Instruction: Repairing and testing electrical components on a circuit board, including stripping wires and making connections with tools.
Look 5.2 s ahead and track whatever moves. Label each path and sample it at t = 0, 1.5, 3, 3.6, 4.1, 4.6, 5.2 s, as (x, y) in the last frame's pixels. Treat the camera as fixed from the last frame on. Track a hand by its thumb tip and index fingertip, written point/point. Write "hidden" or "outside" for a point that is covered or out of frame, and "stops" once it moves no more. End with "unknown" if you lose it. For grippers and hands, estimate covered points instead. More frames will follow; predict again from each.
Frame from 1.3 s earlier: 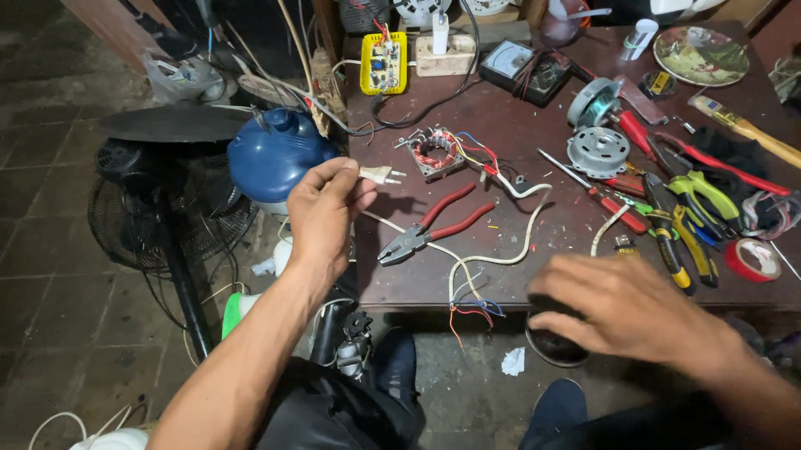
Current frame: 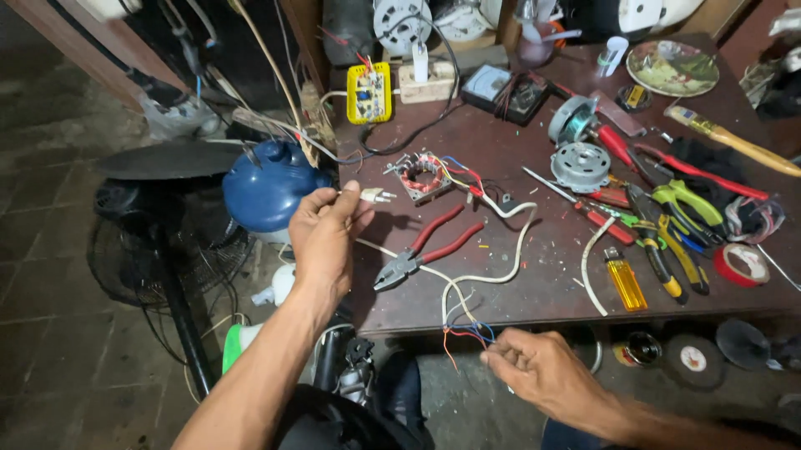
white plug with cord: (373, 195) (363, 196) (383, 48) (401, 72) (398, 71) (336, 60) hidden
red screwdriver: (612, 140) (612, 140) (655, 13) (448, 37) (435, 42) outside outside
white charger adapter: (421, 63) (421, 63) (421, 63) (421, 59) (418, 50) outside outside
left hand: (353, 186)/(335, 193) (344, 193)/(317, 194) (395, 54)/(394, 44) (415, 107)/(421, 91) (408, 103)/(416, 96) (347, 49)/(351, 42) (305, 41)/(306, 35)
right hand: (486, 360)/(492, 368) (670, 148)/(664, 137) (640, 33)/(636, 3) (423, 74)/(431, 50) (417, 64)/(429, 34) outside outside

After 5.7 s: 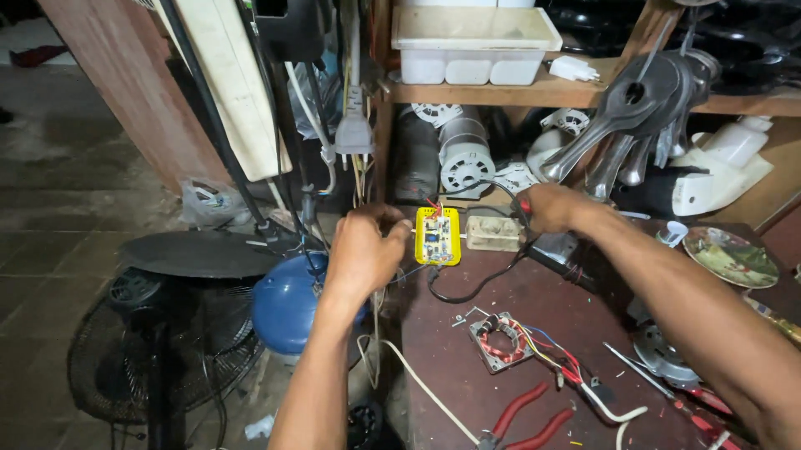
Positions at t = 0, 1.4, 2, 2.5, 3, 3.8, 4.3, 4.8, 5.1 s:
white plug with cord: hidden hidden hidden hidden hidden (406, 277) (442, 251) (451, 269) (459, 260)
red screwdriver: (526, 205) hidden (474, 181) (502, 174) (535, 182) (622, 204) (742, 249) outside (780, 258)
yellow tray with circuit board: (437, 236) (429, 234) (456, 198) (477, 190) (455, 217) (457, 233) stops
beige power strip: (493, 233) (493, 233) (493, 233) (497, 233) (468, 277) stops
left hand: (407, 225)/(404, 219) (375, 223)/(382, 229) (451, 253)/(445, 228) (480, 248)/(475, 216) (444, 296)/(445, 252) (418, 249)/(416, 227) (437, 235)/(419, 232) (455, 259)/(435, 236) (460, 254)/(454, 238)
right hand: (533, 231)/(526, 222) (411, 251)/(448, 213) (461, 228)/(487, 170) (488, 220)/(507, 171) (469, 247)/(475, 196) (615, 233)/(597, 214) unknown

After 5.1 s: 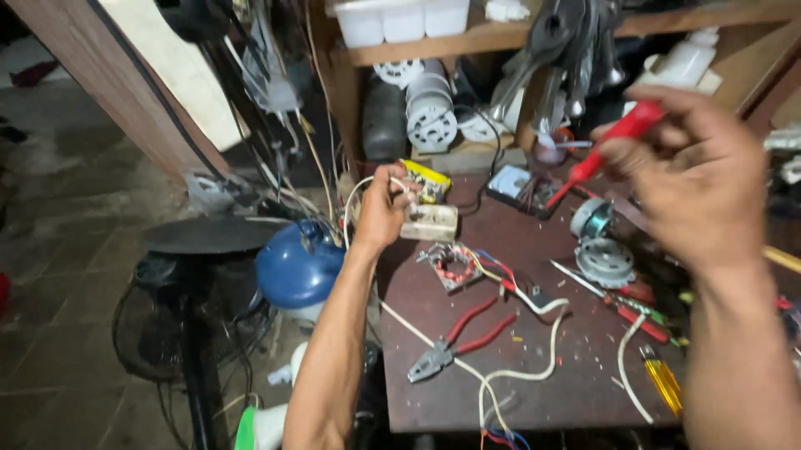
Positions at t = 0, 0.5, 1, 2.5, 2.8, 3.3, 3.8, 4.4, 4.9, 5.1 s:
red screwdriver: (607, 148) (538, 160) (486, 193) (465, 215) (462, 216) (459, 221) (456, 231) (462, 225) (461, 223) (466, 218)
left hand: (411, 195)/(404, 181) (411, 206)/(414, 186) (409, 211)/(417, 192) (425, 213)/(420, 198) stops
right hand: (607, 152)/(634, 99) (537, 165)/(546, 118) (481, 198)/(483, 165) (456, 224)/(457, 197) (456, 223)/(450, 200) (457, 231)/(445, 205) (452, 235)/(438, 210) (458, 221)/(454, 195) (456, 222)/(451, 194) (462, 215)/(464, 193)

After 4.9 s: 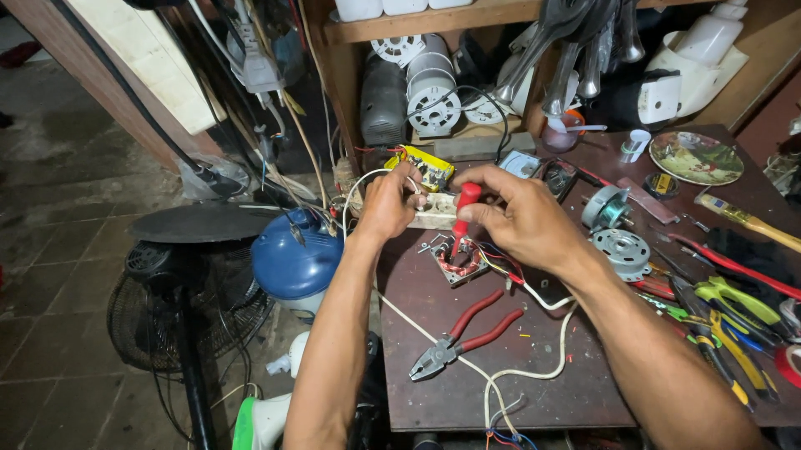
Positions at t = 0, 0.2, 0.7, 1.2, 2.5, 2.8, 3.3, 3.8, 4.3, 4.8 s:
white plug with cord: (419, 199) (419, 199) (418, 200) (419, 199) (410, 196) (373, 217) (307, 295) (349, 437) outside hidden
red screwdriver: (464, 216) (469, 211) (470, 212) (472, 214) (483, 200) (578, 176) (563, 281) stops
left hand: (424, 203)/(420, 186) (425, 202)/(421, 185) (423, 202)/(419, 186) (424, 201)/(420, 185) (408, 186)/(401, 168) (367, 203)/(369, 186) (303, 309)/(318, 306) (351, 448)/(353, 445) outside outside
right hand: (459, 215)/(454, 184) (465, 207)/(467, 183) (463, 207)/(471, 183) (469, 216)/(469, 190) (478, 197)/(475, 165) (563, 182)/(568, 157) (605, 258)/(603, 250) (518, 283)/(543, 295) (520, 269)/(531, 283) (658, 294)/(627, 279)

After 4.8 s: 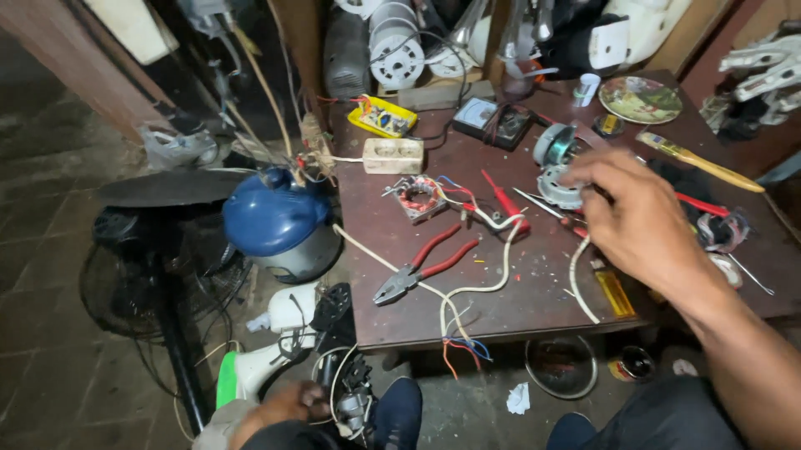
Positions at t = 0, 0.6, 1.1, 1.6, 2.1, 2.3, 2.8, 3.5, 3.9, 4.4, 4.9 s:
yellow lighter: (613, 290) (601, 269) (553, 198) (505, 196) (508, 194) (521, 185) (492, 169) (491, 183) (495, 196) (478, 198) (475, 199)
left hand: (327, 406)/(320, 392) (432, 311)/(416, 307) (499, 398)/(477, 377) (481, 390)/(475, 372) (486, 387)/(472, 375) (486, 384)/(471, 376) (477, 386)/(460, 367) (458, 224)/(447, 220) (470, 219)/(445, 214) (470, 219)/(438, 202) (472, 221)/(440, 201)
right hand: (584, 193)/(561, 185) (597, 290)/(607, 254) (538, 192)/(516, 180) (491, 188)/(484, 194) (493, 184)/(479, 189) (491, 179)/(485, 175) (468, 187)/(476, 197) (472, 213)/(472, 185) (485, 192)/(469, 184) (477, 203)/(469, 198) (483, 206)/(475, 202)

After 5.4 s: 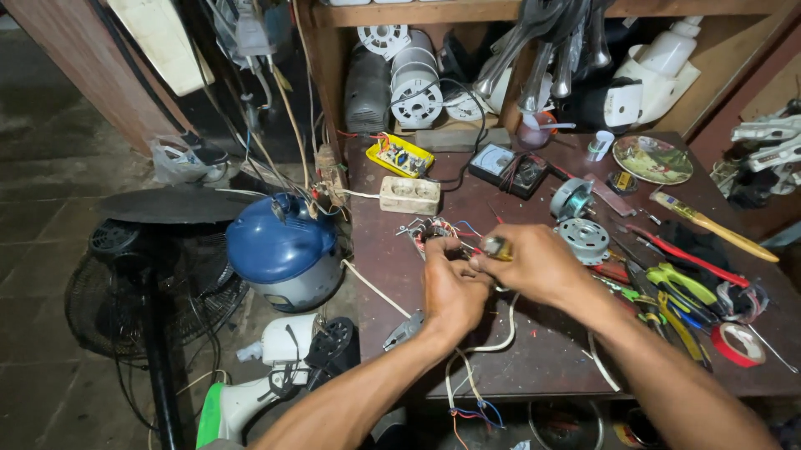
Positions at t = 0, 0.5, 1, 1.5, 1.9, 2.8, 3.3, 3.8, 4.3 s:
yellow lighter: (497, 247) (481, 249) (603, 267) (695, 347) (695, 347) hidden hidden hidden hidden
motor stator with copper coils and wires: (433, 233) (433, 233) (432, 240) (449, 230) (493, 251) (494, 251) (475, 249) (467, 240) (464, 236)
left hand: (481, 270)/(455, 245) (477, 277)/(455, 254) (435, 267)/(401, 217) (453, 255)/(423, 201) (492, 271)/(468, 237) (487, 268)/(479, 221) (442, 276)/(472, 218) (455, 278)/(464, 212) (453, 271)/(455, 211)
right hand: (480, 264)/(484, 248) (481, 267)/(487, 260) (558, 278)/(569, 256) (543, 312)/(558, 265) (505, 340)/(532, 259) (549, 312)/(522, 281) (528, 321)/(518, 274) (536, 301)/(532, 261) (532, 273)/(531, 242)

